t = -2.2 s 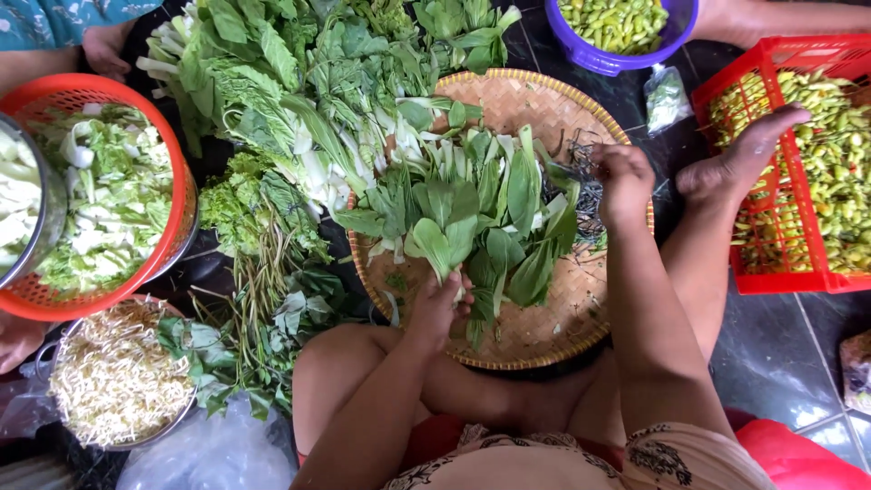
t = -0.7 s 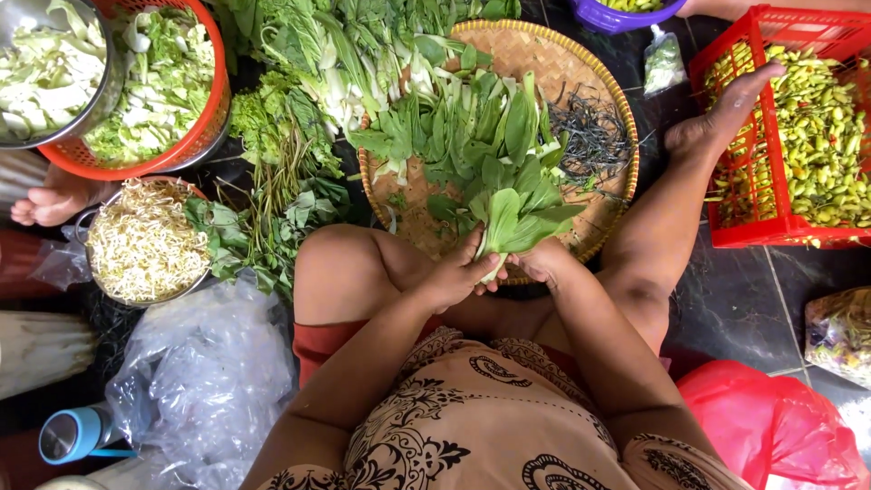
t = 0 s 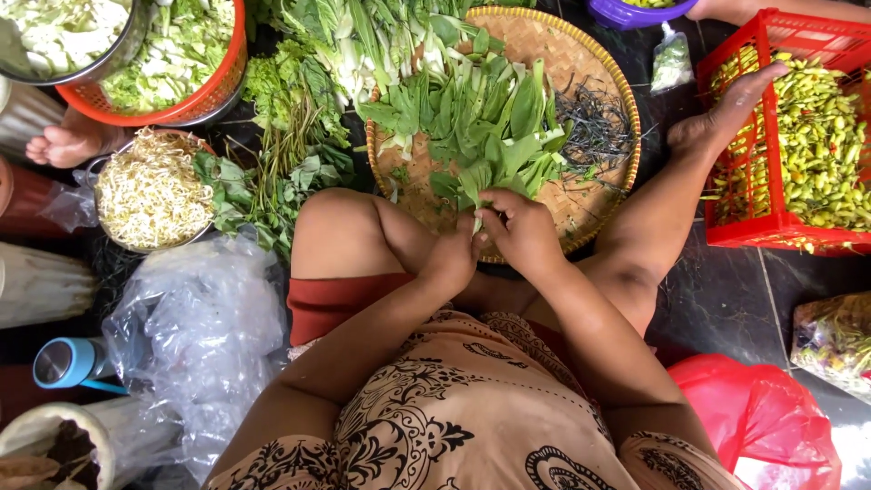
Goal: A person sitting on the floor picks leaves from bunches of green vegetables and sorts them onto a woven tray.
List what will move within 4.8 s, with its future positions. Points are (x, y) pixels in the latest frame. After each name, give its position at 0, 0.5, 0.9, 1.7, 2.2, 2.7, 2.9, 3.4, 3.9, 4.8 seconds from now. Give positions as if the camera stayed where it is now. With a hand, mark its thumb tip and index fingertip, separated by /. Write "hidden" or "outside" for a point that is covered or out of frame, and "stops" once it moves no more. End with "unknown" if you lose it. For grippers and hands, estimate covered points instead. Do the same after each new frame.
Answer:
small bok choy bunch with rounded leaves: (479, 191) (461, 212) (473, 256) (462, 273) (459, 270) (453, 285) (452, 277) (450, 273) (448, 271) (446, 267)
left hand: (481, 228)/(471, 217) (463, 257)/(451, 236) (471, 302)/(474, 282) (454, 309)/(454, 308) (457, 305)/(462, 303) (454, 307)/(457, 312) (452, 303)/(454, 315) (448, 298)/(450, 288) (447, 302)/(454, 299) (444, 291)/(445, 302)
right hand: (481, 216)/(479, 193) (454, 255)/(454, 256) (474, 286)/(471, 286) (459, 314)/(455, 293) (471, 306)/(466, 284) (457, 274)/(454, 257) (472, 292)/(460, 279) (459, 305)/(458, 292) (457, 300)/(453, 294) (454, 294)/(447, 284)

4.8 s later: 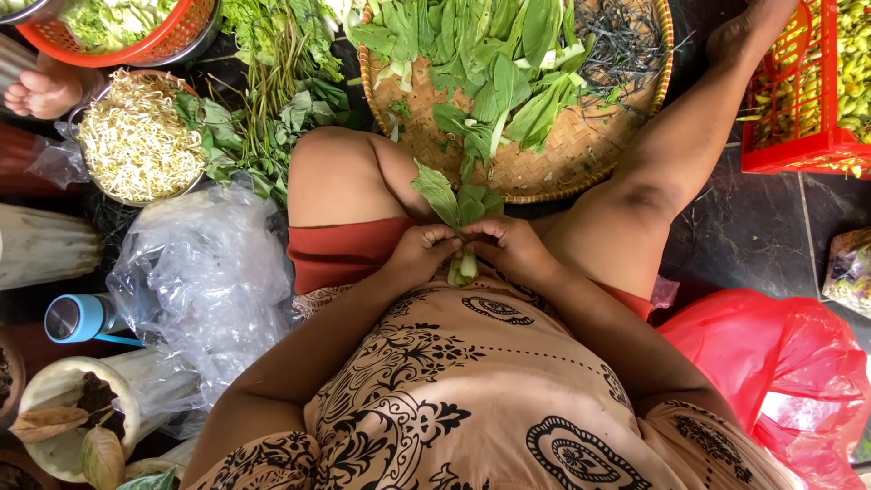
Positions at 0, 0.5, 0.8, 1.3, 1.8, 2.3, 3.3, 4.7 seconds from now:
left hand: (459, 240)/(461, 252) (459, 241)/(454, 216) (462, 238)/(462, 239) (463, 243)/(467, 246) (468, 242)/(465, 253) (458, 236)/(459, 242) (452, 231)/(456, 234) (450, 243)/(454, 245)
right hand: (470, 242)/(463, 232) (471, 237)/(472, 234) (470, 235)/(470, 235) (465, 242)/(470, 245) (465, 243)/(467, 234) (464, 251)/(467, 250) (459, 244)/(460, 242) (459, 241)/(457, 241)

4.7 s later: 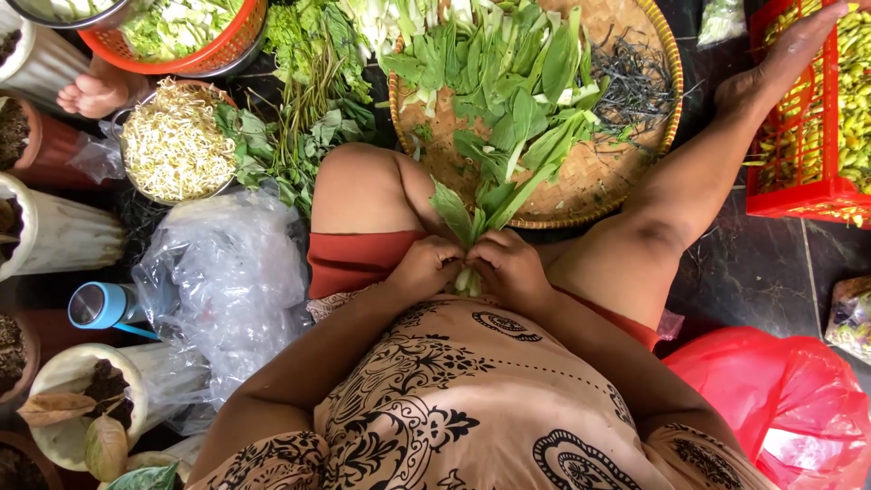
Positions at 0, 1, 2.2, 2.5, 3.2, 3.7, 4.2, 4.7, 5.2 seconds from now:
small bok choy bunch with rounded leaves: (480, 222) (475, 235) (471, 230) (472, 228) (474, 228) (486, 190) outside hidden hidden
left hand: (461, 258)/(465, 260) (460, 257)/(466, 257) (463, 253)/(464, 250) (464, 257)/(468, 254) (453, 250)/(458, 251) (477, 229)/(483, 216) (456, 134)/(459, 123) (472, 150)/(477, 149) (478, 150)/(486, 153)
right hand: (471, 256)/(469, 255) (472, 267)/(472, 268) (472, 250)/(474, 244) (476, 250)/(474, 253) (488, 238)/(484, 245) (490, 233)/(501, 216) outside (483, 31)/(509, 34) (489, 29)/(503, 40)

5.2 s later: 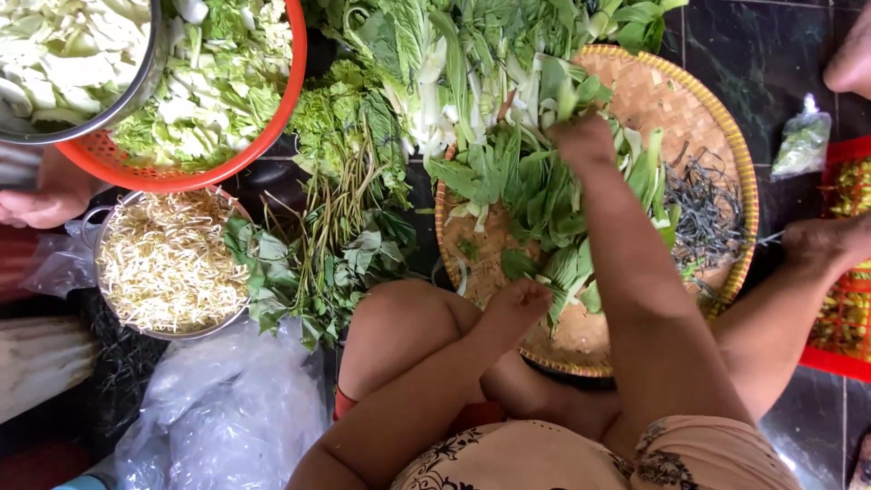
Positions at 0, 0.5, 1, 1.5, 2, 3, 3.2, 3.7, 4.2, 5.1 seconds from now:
bok choy bunch with long yellow-speckled leaf: (561, 109) (571, 310) (520, 282) (550, 301) (549, 284) (535, 294) (532, 321) (555, 305) (521, 295) (542, 277)
left hand: (545, 299)/(550, 297) (545, 273)/(587, 293) (547, 304)/(561, 282) (573, 359)/(580, 348) (566, 357)/(580, 336) (549, 365)/(554, 360) (568, 393)/(560, 380) (553, 359)/(564, 345) (532, 309)/(534, 309) (558, 345)/(550, 328)
right hand: (557, 127)/(569, 139) (571, 310)/(580, 290) (578, 365)/(574, 339) (616, 356)/(607, 358) (756, 342)/(773, 345) (548, 357)/(556, 332) (557, 373)/(559, 340) (626, 314)/(623, 301) (543, 352)/(542, 329) (541, 324)/(546, 316)

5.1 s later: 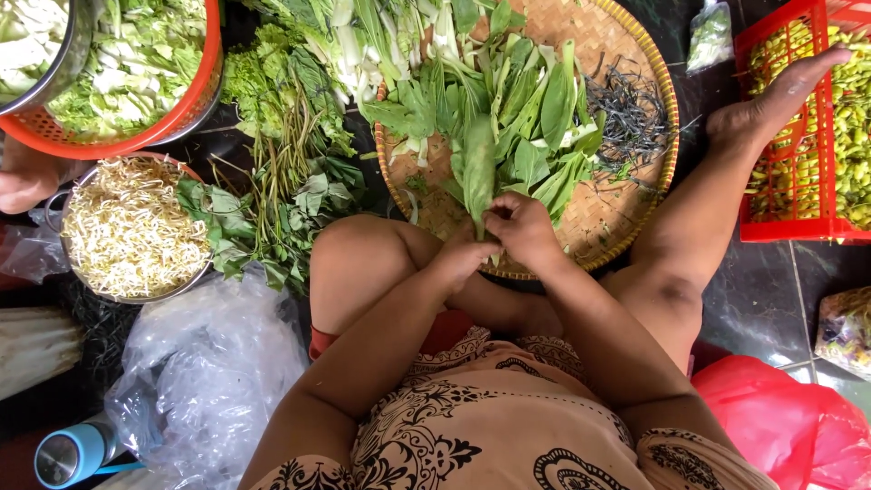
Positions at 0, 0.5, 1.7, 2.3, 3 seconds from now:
bok choy bunch with long yellow-speckled leaf: (478, 180) (478, 185) (472, 183) (484, 162) (540, 215)
left hand: (503, 241)/(497, 229) (492, 221)/(492, 216) (485, 217)/(487, 221) (496, 202)/(505, 204) (534, 272)/(523, 265)
right hand: (481, 220)/(486, 214) (496, 208)/(502, 216) (593, 185)/(596, 179) (573, 206)/(559, 194) (537, 250)/(537, 256)

